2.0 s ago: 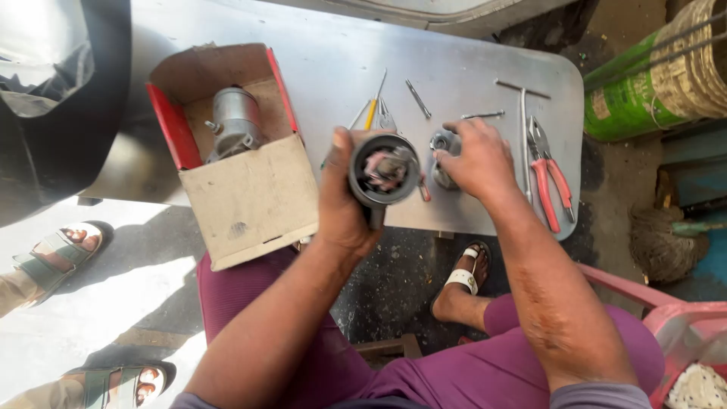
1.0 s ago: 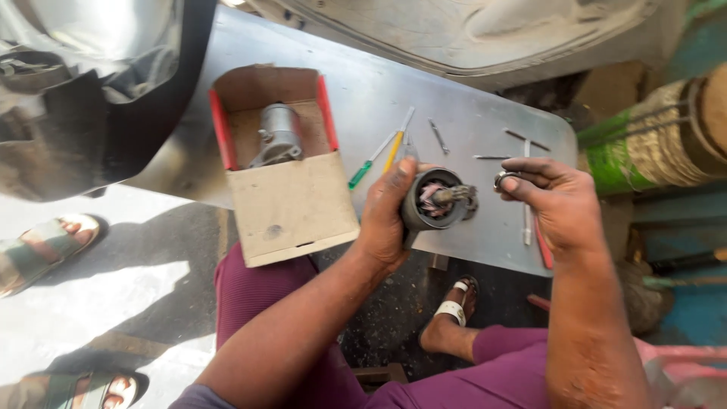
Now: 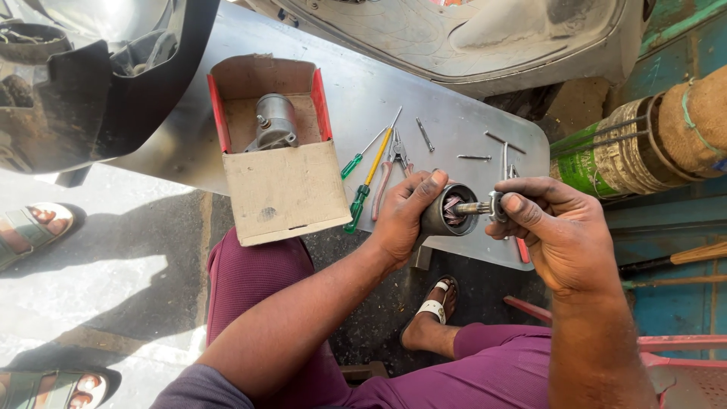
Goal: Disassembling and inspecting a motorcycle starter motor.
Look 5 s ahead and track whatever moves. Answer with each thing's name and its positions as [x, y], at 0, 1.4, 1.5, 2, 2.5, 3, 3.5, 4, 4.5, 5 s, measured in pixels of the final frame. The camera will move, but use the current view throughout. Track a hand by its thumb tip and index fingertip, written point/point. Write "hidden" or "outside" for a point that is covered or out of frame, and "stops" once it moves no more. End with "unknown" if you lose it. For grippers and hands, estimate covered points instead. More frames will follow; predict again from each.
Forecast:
dark cylindrical starter motor body with shaft: [450, 210] [449, 209] [449, 207] [447, 205] [444, 205] [446, 207] [445, 209] [437, 194] [428, 191] [446, 206]
small tabbed metal washer: [496, 207] [482, 202] [497, 195] [496, 196] [500, 202] [487, 194] [456, 205] hidden hidden hidden
round silver motor end cap: hidden hidden hidden hidden hidden hidden hidden hidden [470, 196] [545, 228]
left hand: [436, 175]/[450, 191] [438, 173]/[450, 192] [437, 171]/[447, 192] [435, 168]/[446, 188] [431, 168]/[444, 190] [432, 168]/[444, 192] [434, 171]/[448, 191] [414, 160]/[432, 176] [404, 155]/[428, 171] [430, 169]/[448, 179]
right hand: [514, 199]/[505, 186] [486, 227]/[496, 186] [502, 218]/[512, 184] [482, 209]/[518, 186] [468, 215]/[513, 186] [477, 212]/[503, 183] [468, 225]/[474, 191] [507, 182]/[522, 154] [461, 215]/[476, 177] [587, 255]/[559, 189]

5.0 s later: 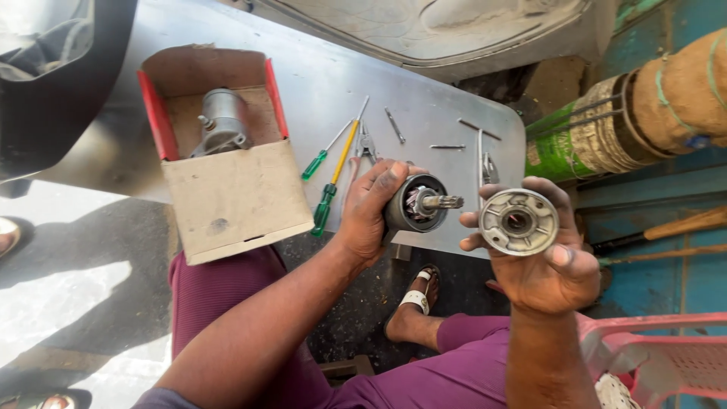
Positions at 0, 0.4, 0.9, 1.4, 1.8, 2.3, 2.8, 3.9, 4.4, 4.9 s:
dark cylindrical starter motor body with shaft: [416, 203] [420, 207] [424, 213] [426, 218] [426, 221] [423, 224] [419, 244] [417, 221] [420, 221] [411, 228]
round silver motor end cap: [518, 222] [520, 221] [475, 222] [459, 220] [454, 221] [446, 223] [439, 252] [419, 193] [430, 193] [420, 197]
left hand: [396, 167]/[417, 174] [400, 170]/[424, 180] [413, 176]/[432, 187] [421, 179]/[437, 195] [425, 181]/[439, 199] [426, 182]/[436, 203] [427, 198]/[448, 214] [384, 163]/[434, 189] [392, 169]/[440, 189] [396, 184]/[426, 202]
right hand: [559, 253]/[530, 183] [554, 259]/[535, 186] [469, 255]/[518, 193] [460, 254]/[473, 199] [460, 256]/[467, 199] [454, 259]/[452, 203] [427, 296]/[455, 217] [461, 220]/[447, 173] [458, 211]/[450, 177] [444, 205]/[429, 177]

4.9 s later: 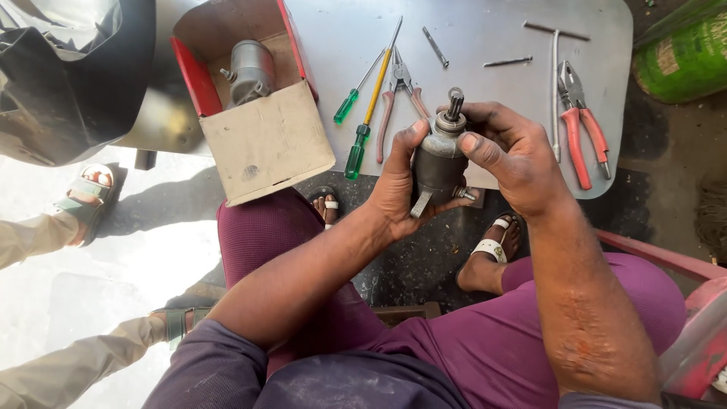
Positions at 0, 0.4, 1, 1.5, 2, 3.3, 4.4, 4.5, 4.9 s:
dark cylindrical starter motor body with shaft: [438, 170] [442, 171] [435, 190] [466, 174] [449, 168] [430, 124] stops
round silver motor end cap: [446, 135] [453, 139] [453, 194] [476, 171] [457, 173] [445, 128] [455, 133] stops
long thin metal bolt: [508, 61] [508, 61] [508, 61] [508, 61] [508, 61] [514, 168] [501, 160] [505, 162] [491, 158]
left hand: [414, 124]/[463, 143] [422, 129]/[465, 139] [423, 135]/[464, 154] [462, 158]/[457, 141] [472, 201]/[453, 128] [470, 161]/[448, 85] [476, 165]/[455, 98] [475, 165]/[454, 97] [477, 173]/[444, 94]
right hand: [467, 140]/[456, 112] [464, 157]/[457, 113] [425, 228]/[463, 166] [449, 193]/[484, 145] [439, 206]/[469, 152] [543, 173]/[578, 154] [490, 157]/[488, 132] [488, 154]/[487, 129] [484, 148]/[492, 131]

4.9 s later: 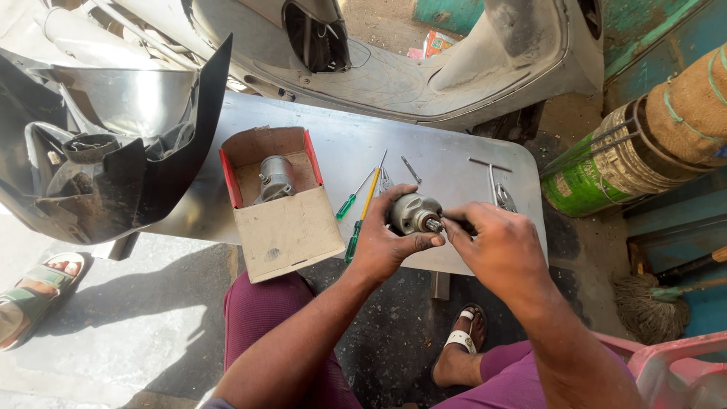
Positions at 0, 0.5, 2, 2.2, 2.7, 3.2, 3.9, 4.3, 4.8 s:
dark cylindrical starter motor body with shaft: [406, 211] [411, 208] [422, 218] [422, 218] [424, 219] [420, 213] [355, 178] [355, 173] [355, 169]
round silver motor end cap: [421, 216] [429, 226] [441, 236] [443, 238] [445, 238] [442, 231] [364, 173] [361, 169] [357, 165]
long thin metal bolt: [452, 231] hidden hidden hidden hidden hidden [437, 219] [443, 173] [435, 198]
left hand: [441, 244]/[411, 189] [449, 260]/[416, 188] [453, 264]/[430, 199] [454, 265]/[432, 200] [456, 267]/[435, 201] [456, 259]/[431, 195] [388, 183]/[342, 151] [376, 178]/[340, 157] [367, 168]/[346, 153]
right hand: [445, 225]/[449, 213] [459, 222]/[462, 242] [471, 233]/[462, 243] [472, 229]/[456, 241] [473, 230]/[464, 241] [473, 227]/[460, 236] [425, 213]/[427, 206] [435, 170]/[435, 165] [426, 205]/[428, 194]

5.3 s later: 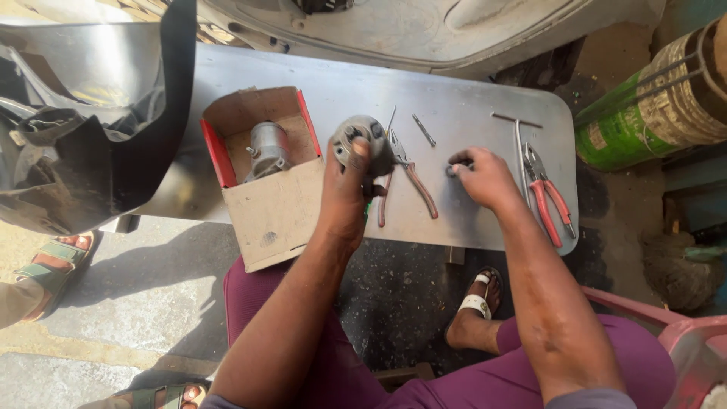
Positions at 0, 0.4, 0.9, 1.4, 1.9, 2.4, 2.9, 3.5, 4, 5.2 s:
dark cylindrical starter motor body with shaft: [363, 148] [415, 187] [414, 187] [418, 187] [420, 189] [425, 196] [431, 215] [437, 224] [438, 225] [450, 227]
round silver motor end cap: [358, 139] [418, 172] [421, 175] [426, 176] [427, 179] [434, 187] [441, 207] [448, 215] [448, 217] [458, 220]
left hand: [364, 148]/[362, 132] [449, 203]/[424, 176] [449, 209]/[425, 161] [446, 213]/[425, 158] [446, 219]/[427, 164] [450, 228]/[434, 168] [451, 252]/[443, 194] [457, 264]/[447, 203] [456, 262]/[445, 205] [465, 267]/[452, 204]
right hand: [454, 172]/[454, 165] [454, 184]/[451, 161] [448, 184]/[455, 170] [453, 185]/[456, 171] [465, 194]/[454, 171] [460, 198]/[467, 186] [473, 225]/[472, 204] [468, 223]/[477, 205] [472, 229]/[474, 207] [484, 221]/[490, 213]

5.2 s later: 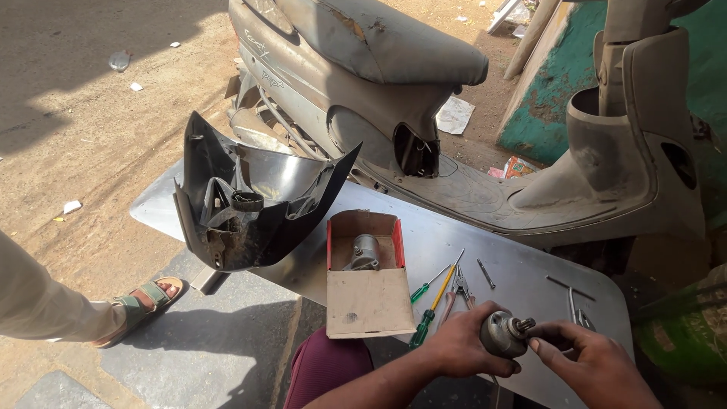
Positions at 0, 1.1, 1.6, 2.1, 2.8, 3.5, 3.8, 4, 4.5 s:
dark cylindrical starter motor body with shaft: [500, 336] [494, 319] [492, 320] [493, 320] [493, 319] [487, 310] [483, 303] [490, 317] [508, 335]
round silver motor end cap: [508, 332] [502, 315] [501, 315] [501, 317] [501, 315] [495, 304] [491, 298] [498, 312] [520, 331]
long thin metal bolt: hidden [530, 311] [527, 312] [531, 311] [532, 310] [589, 267] [524, 301] [527, 293] [527, 293]
left hand: [511, 374]/[503, 320] [509, 352]/[504, 300] [507, 351]/[502, 300] [507, 353]/[502, 302] [507, 353]/[502, 302] [504, 342]/[494, 295] [501, 333]/[488, 285] [503, 349]/[496, 296] [514, 373]/[510, 317]
right hand: [531, 342]/[536, 338] [531, 326]/[530, 312] [527, 330]/[531, 318] [532, 331]/[532, 315] [528, 332]/[545, 306] [607, 271]/[605, 262] [518, 320]/[517, 310] [536, 313]/[542, 295] [506, 362]/[513, 308]

